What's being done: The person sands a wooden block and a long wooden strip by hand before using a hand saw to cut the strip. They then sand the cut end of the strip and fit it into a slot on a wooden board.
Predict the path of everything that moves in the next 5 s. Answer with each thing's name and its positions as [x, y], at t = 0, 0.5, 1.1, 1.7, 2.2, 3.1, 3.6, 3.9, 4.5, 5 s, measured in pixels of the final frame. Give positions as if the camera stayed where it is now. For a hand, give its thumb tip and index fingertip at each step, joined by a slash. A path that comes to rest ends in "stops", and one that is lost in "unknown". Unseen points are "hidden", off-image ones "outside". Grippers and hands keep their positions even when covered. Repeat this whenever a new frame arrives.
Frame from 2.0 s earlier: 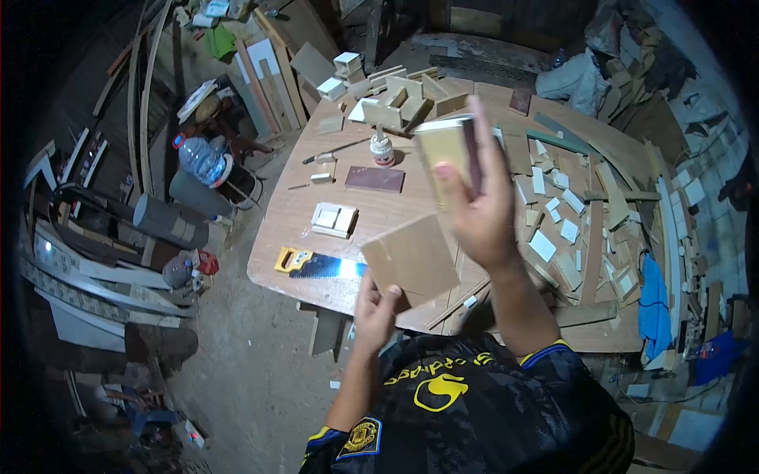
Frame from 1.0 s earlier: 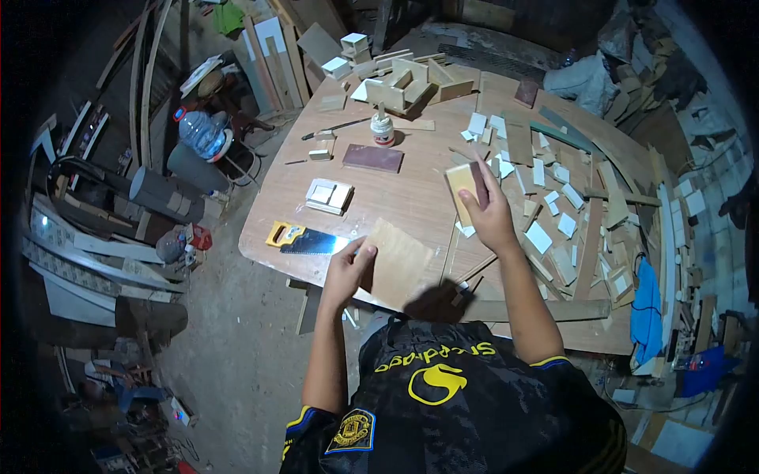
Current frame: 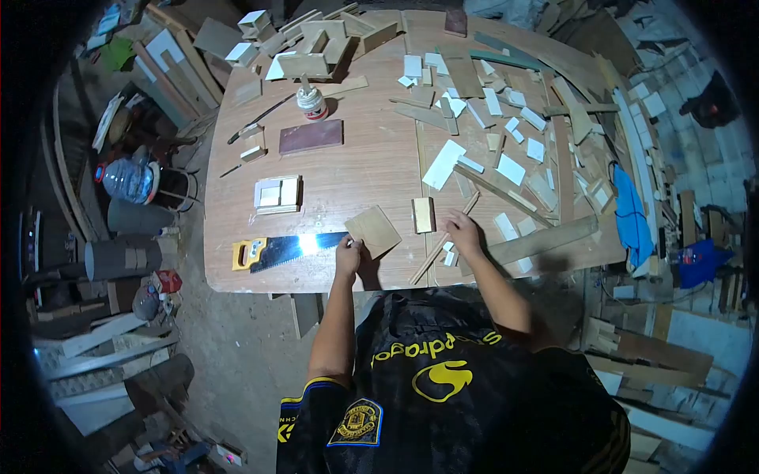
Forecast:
square plywood board: [372, 232] [380, 216] stops
shorter thin wooden strip: [445, 239] [445, 239] [445, 239] [450, 234] [401, 212] [354, 208] stops
left hand: [361, 239]/[360, 233] [360, 219]/[359, 217] [402, 261]/[404, 257] [363, 260]/[365, 258] [361, 251]/[364, 248] [364, 249]/[369, 256] [365, 253]/[363, 264] [363, 252]/[362, 256] [361, 233]/[354, 220] [360, 235]/[354, 216]
right hand: [447, 221]/[449, 209] [467, 261]/[465, 253] [452, 247]/[464, 239] [460, 214]/[478, 212] [425, 194]/[431, 187] [368, 246]/[371, 242] [366, 249]/[372, 246] [365, 248]/[373, 246] [366, 254]/[372, 249] [367, 254]/[372, 248]

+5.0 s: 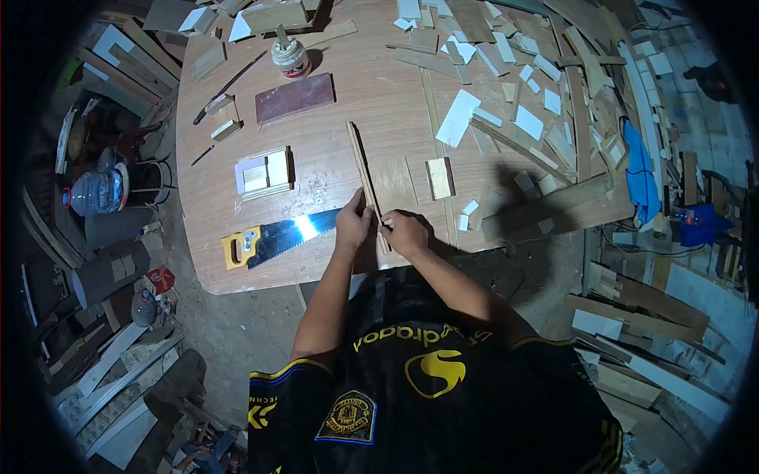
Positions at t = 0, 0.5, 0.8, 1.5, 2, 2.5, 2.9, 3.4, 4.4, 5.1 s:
shorter thin wooden strip: [366, 185] [365, 184] [367, 184] [366, 185] [367, 186] [381, 175] [511, 165] [556, 169] [554, 133] [560, 136]
left hand: [371, 208]/[360, 187] [371, 207]/[356, 178] [370, 206]/[356, 174] [370, 206]/[358, 175] [370, 203]/[358, 179] [388, 195]/[379, 189] [392, 185]/[397, 188] [426, 206]/[425, 205] [429, 229]/[428, 226] [432, 227]/[430, 224]
right hand: [382, 230]/[386, 222] [380, 222]/[381, 197] [392, 207]/[388, 184] [391, 198]/[391, 185] [396, 198]/[390, 183] [402, 228]/[405, 203] [498, 205]/[501, 191] [544, 195]/[555, 184] [542, 167]/[551, 151] [546, 167]/[552, 154]

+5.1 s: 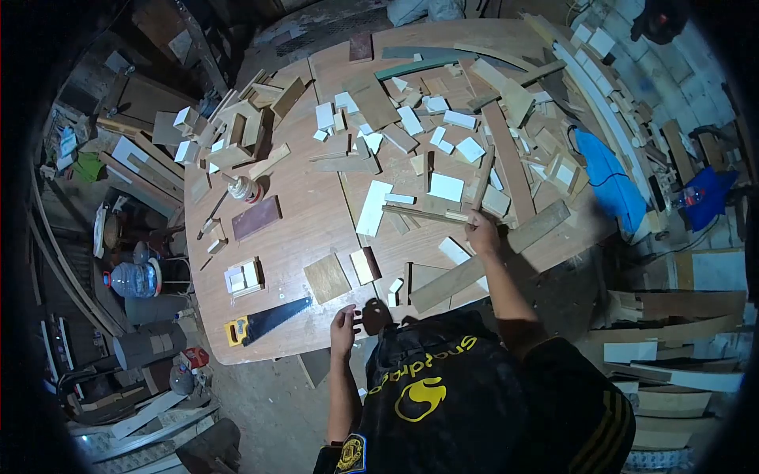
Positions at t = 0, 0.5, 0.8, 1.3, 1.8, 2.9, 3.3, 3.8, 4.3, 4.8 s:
wide flat wooden plank: [500, 252] [500, 252] [500, 252] [500, 252] [500, 252] [500, 252] [500, 252] [508, 241] [510, 249] [531, 261]
left hand: [350, 309]/[355, 306] [361, 308]/[364, 307] [365, 303]/[369, 307] [371, 312]/[375, 316] [340, 355]/[345, 357] [431, 319]/[429, 321] [455, 307]/[446, 275] [443, 294]/[442, 266] [447, 304]/[443, 271] [464, 300]/[468, 268]
right hand: [466, 226]/[473, 210] [445, 239]/[446, 226] [425, 275]/[421, 267] [435, 309]/[432, 303] [390, 361]/[387, 353] [466, 358]/[464, 349] [510, 347]/[507, 340] [518, 335]/[514, 329] [505, 290]/[505, 283] [511, 273]/[511, 275]

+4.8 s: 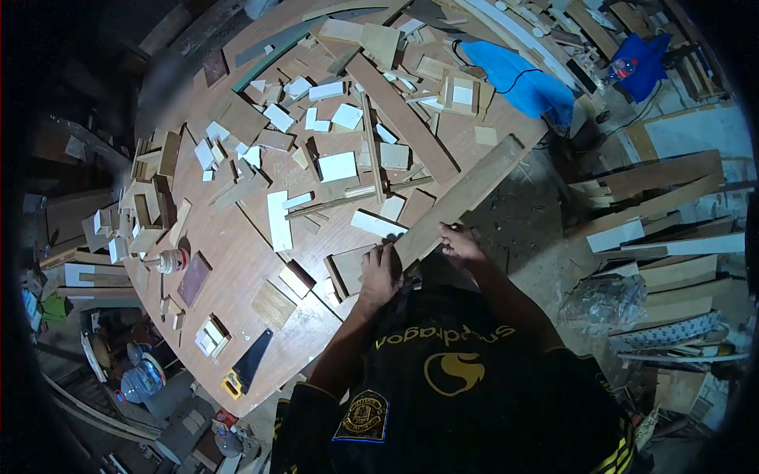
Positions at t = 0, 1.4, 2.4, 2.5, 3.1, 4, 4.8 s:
shorter thin wooden strip: [374, 148] [350, 166] [335, 189] stops
wide flat wooden plank: [457, 203] [459, 128] [450, 119] stops
long thin wooden strip: [356, 198] [356, 198] [356, 198] [356, 198] [362, 209] [349, 232] [299, 286]
left hand: [400, 274]/[388, 242] [337, 220]/[331, 219] [378, 208]/[370, 200] [377, 212]/[369, 204] [312, 252]/[305, 247] [298, 265]/[302, 262] [244, 331]/[237, 307]
right hand: [439, 225]/[442, 225] [466, 124]/[469, 132] [442, 185]/[443, 152] [441, 185]/[443, 153] [424, 185]/[421, 180] [417, 196]/[410, 194] [385, 251]/[383, 241]

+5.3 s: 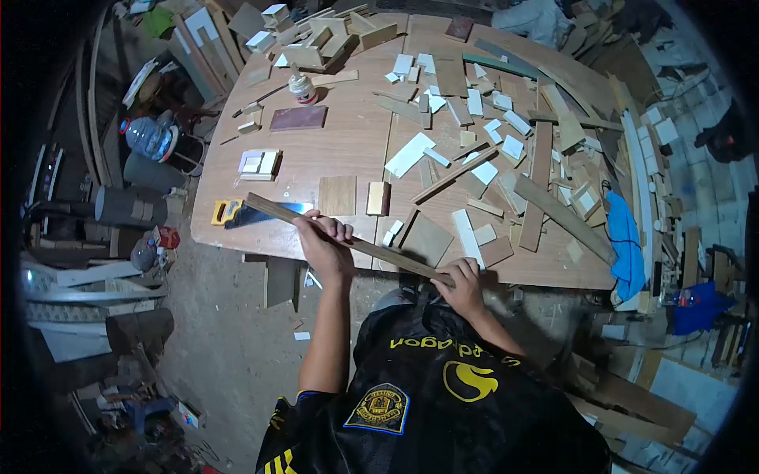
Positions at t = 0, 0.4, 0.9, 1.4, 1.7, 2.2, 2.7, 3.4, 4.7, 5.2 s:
sanding block with maroon sandpaper: [378, 198] [378, 198] [378, 198] [380, 191] [345, 189] [246, 198] [231, 219] [220, 212] [228, 206] [224, 182]
long thin wooden strip: [352, 242] [305, 297] [249, 278] [195, 251] [199, 236] [213, 219] [217, 221] [207, 221] [202, 238] [201, 244]
left hand: [293, 220]/[316, 213] [264, 285]/[282, 267] [258, 286]/[275, 286] [229, 273]/[241, 269] [228, 252]/[241, 250] [244, 240]/[259, 236] [246, 248]/[258, 243] [242, 248]/[251, 238] [239, 264]/[249, 258] [235, 275]/[249, 267]
right hand: [436, 280]/[442, 271] [410, 313]/[406, 290] [379, 217]/[391, 198] [366, 200]/[392, 183] [329, 192]/[349, 176] [250, 216]/[227, 193] [237, 218]/[216, 213] [236, 165]/[210, 156] [237, 209]/[220, 204] [232, 215]/[206, 214]

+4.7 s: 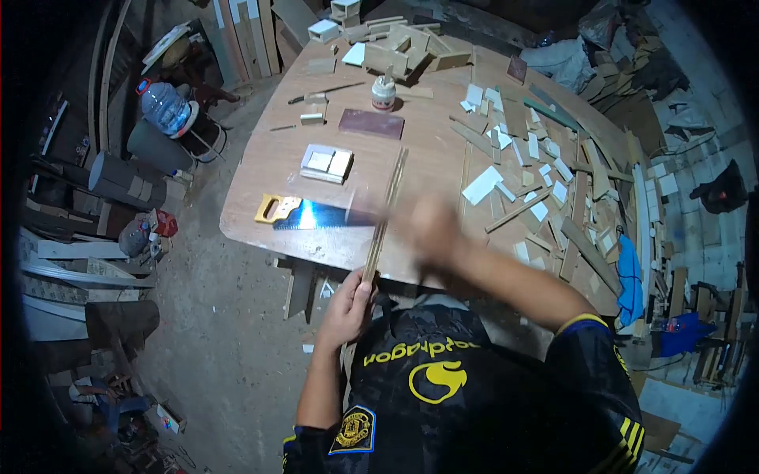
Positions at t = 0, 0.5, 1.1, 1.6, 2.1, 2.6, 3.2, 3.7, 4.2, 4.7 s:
sanding block with maroon sandpaper: [375, 211] [386, 181] [349, 268] [428, 172] [349, 220] [315, 229] [333, 181] [319, 247] [320, 225] [330, 177]
long thin wooden strip: [375, 249] [371, 256] [359, 247] [283, 268] [306, 257] [318, 258] [282, 257] [318, 226] [323, 241] [325, 242]
left hand: [370, 281]/[377, 274] [361, 294]/[371, 284] [347, 298]/[353, 287] [276, 308]/[300, 299] [293, 282]/[319, 290] [304, 283]/[327, 294] [281, 279]/[304, 285] [301, 262]/[325, 277] [309, 256]/[330, 276] [314, 260]/[333, 278]
right hand: [392, 218]/[369, 207] [391, 224]/[359, 216] [393, 170]/[371, 148] [433, 173]/[437, 140] [366, 238]/[357, 196] [334, 226]/[302, 225] [349, 172]/[339, 145] [345, 251]/[305, 236] [337, 228]/[305, 223] [349, 197]/[317, 168]

